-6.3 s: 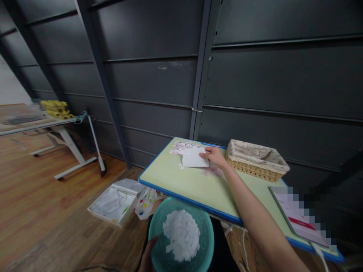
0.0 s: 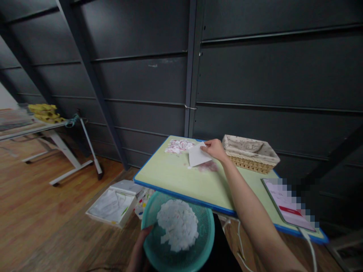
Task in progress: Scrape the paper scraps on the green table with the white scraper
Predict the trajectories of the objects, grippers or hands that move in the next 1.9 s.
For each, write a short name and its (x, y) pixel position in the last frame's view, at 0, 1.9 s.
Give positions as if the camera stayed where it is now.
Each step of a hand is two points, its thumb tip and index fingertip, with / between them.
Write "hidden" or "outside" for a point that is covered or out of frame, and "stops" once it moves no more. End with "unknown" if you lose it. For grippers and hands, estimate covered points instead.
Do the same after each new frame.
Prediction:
white scraper: (198, 155) (183, 152)
left hand: (155, 227)/(159, 222) (157, 233)/(162, 230)
right hand: (202, 148)/(202, 151) (191, 153)/(195, 154)

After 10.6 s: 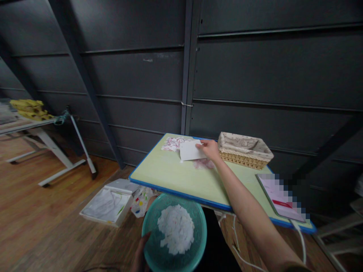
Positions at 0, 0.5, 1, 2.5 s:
white scraper: (191, 150) (190, 155) (189, 158) (196, 147)
small white paper scrap: (181, 162) (180, 166) (178, 174) hidden
right hand: (198, 145)/(197, 144) (197, 147)/(196, 147) (194, 152)/(197, 154) (203, 143)/(203, 142)

